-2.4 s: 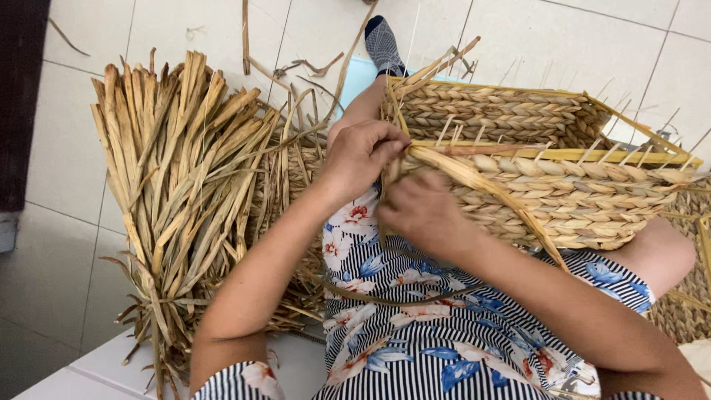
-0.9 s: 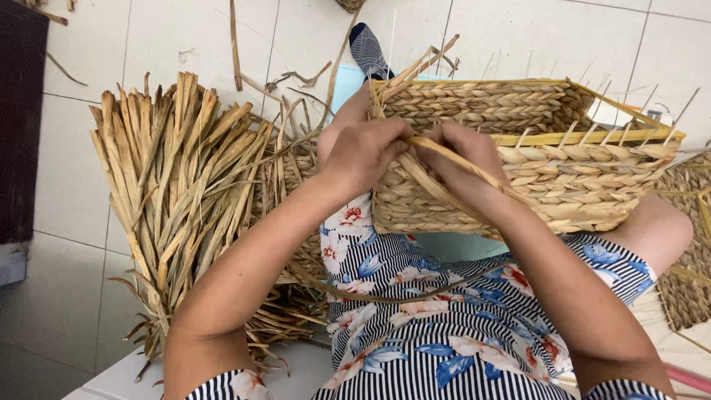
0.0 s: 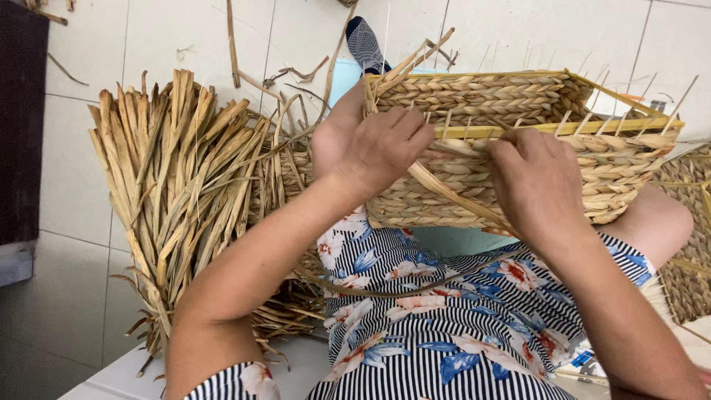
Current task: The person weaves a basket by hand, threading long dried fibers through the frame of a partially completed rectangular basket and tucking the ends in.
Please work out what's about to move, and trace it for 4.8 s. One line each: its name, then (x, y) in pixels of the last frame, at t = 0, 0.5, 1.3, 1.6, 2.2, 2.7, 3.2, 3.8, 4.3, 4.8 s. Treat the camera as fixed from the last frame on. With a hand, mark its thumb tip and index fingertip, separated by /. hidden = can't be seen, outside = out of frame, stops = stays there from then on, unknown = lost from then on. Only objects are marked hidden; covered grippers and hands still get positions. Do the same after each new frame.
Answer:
rectangular woven basket: (517, 153) (521, 157) (527, 157) (519, 157) (518, 152) (519, 160) (521, 158) (513, 155) (496, 157) (451, 163)
long golden dried fiber strand: (455, 198) (576, 138) (475, 116) (521, 115) (514, 196) (564, 188) (582, 201) (577, 227) (595, 243) (509, 200)
thin brownish dried fiber strand: (467, 150) (450, 168) (425, 196) (424, 203) (427, 204) (418, 192) (477, 138) (476, 136) (552, 201) (485, 160)
left hand: (428, 147)/(418, 136) (410, 143)/(412, 145) (408, 154)/(415, 145) (416, 146)/(426, 135) (417, 138)/(412, 126) (425, 147)/(424, 142) (435, 148)/(431, 146) (434, 144)/(437, 137) (439, 137)/(442, 130) (450, 133)/(450, 124)
right hand: (490, 168)/(490, 153) (470, 136)/(474, 137) (432, 156)/(428, 141) (452, 162)/(448, 152) (549, 230)/(545, 218) (428, 216)/(403, 207) (485, 146)/(482, 123) (477, 153)/(481, 135) (467, 161)/(483, 160) (511, 173)/(527, 178)

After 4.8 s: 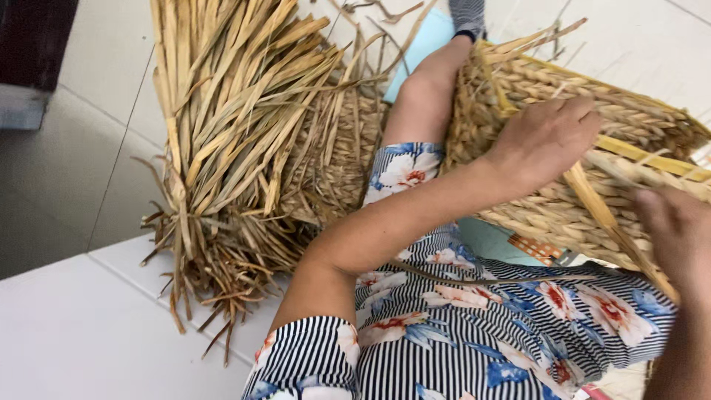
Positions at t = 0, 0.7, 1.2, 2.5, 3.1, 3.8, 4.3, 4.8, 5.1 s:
rectangular woven basket: (583, 167) (608, 172) (631, 176) (686, 181) (691, 182) (663, 186) (670, 185) stops
long golden dried fiber strand: (611, 226) (610, 222) (610, 222) (600, 224) (660, 274) outside (661, 168) (644, 164) (678, 220)
thin brownish dried fiber strand: (617, 176) (637, 178) (657, 180) outside outside (647, 198) (597, 178) (613, 216) (616, 215)
pale dried fiber strip: hidden (336, 120) (473, 170) (583, 140) hidden hidden hidden hidden hidden
left hand: (585, 135)/(589, 125) (324, 159)/(324, 153) (413, 239)/(423, 234) (550, 163)/(557, 159) (567, 139)/(572, 134) (579, 139)/(578, 132) (579, 141)/(591, 135) (578, 143)/(588, 140) (592, 141)/(594, 137)

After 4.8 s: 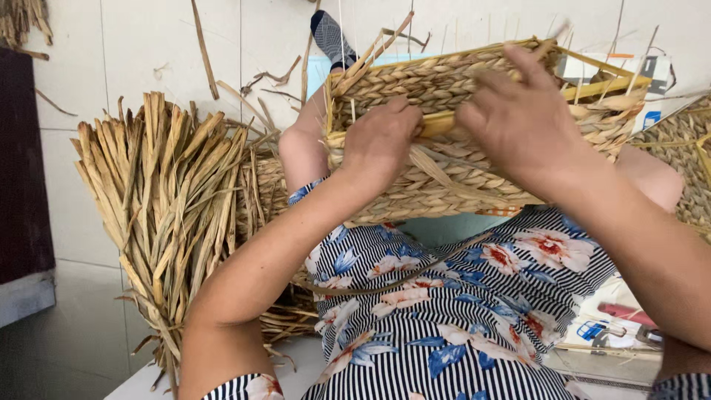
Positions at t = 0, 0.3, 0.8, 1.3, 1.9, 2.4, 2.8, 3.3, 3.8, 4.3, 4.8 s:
long golden dried fiber strand: (489, 117) (548, 148) (566, 131) (570, 105) (558, 170) (582, 160) (589, 169) (583, 159) (587, 69) (567, 125) (568, 145)
thin brownish dried fiber strand: (455, 186) (458, 183) (432, 164) (509, 65) (559, 145) (472, 110) (508, 121) (555, 134) (510, 149) (471, 162) (486, 164)
left hand: (408, 133)/(414, 127) (418, 127)/(417, 123) (421, 130)/(431, 124) (433, 135)/(432, 129) (438, 124)/(437, 115) (438, 138)/(441, 129) (436, 124)/(439, 119) (451, 129)/(456, 120) (450, 128)/(454, 117) (457, 125)/(462, 114) (449, 131)/(456, 118)
right hand: (478, 130)/(472, 125) (511, 141)/(523, 154) (442, 178)/(453, 154) (468, 158)/(470, 145) (444, 151)/(445, 149) (461, 133)/(468, 122) (468, 134)/(489, 140) (486, 163)/(493, 149) (479, 140)/(481, 126) (480, 142)/(482, 132) (546, 157)/(560, 155)

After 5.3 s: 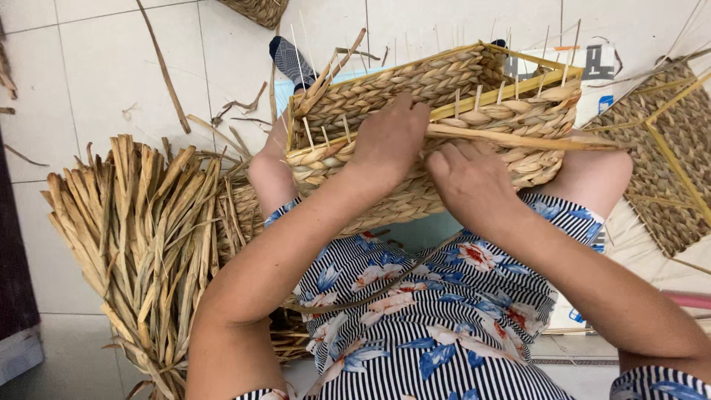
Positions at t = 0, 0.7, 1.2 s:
long golden dried fiber strand: (522, 141) (528, 103) (422, 161)
thin brownish dried fiber strand: (470, 136) (523, 84) (484, 145)
left hand: (414, 133)/(415, 121) (426, 123)/(418, 118) (423, 125)/(422, 128)
right hand: (437, 176)/(438, 166) (576, 65)/(603, 44) (429, 183)/(435, 173)

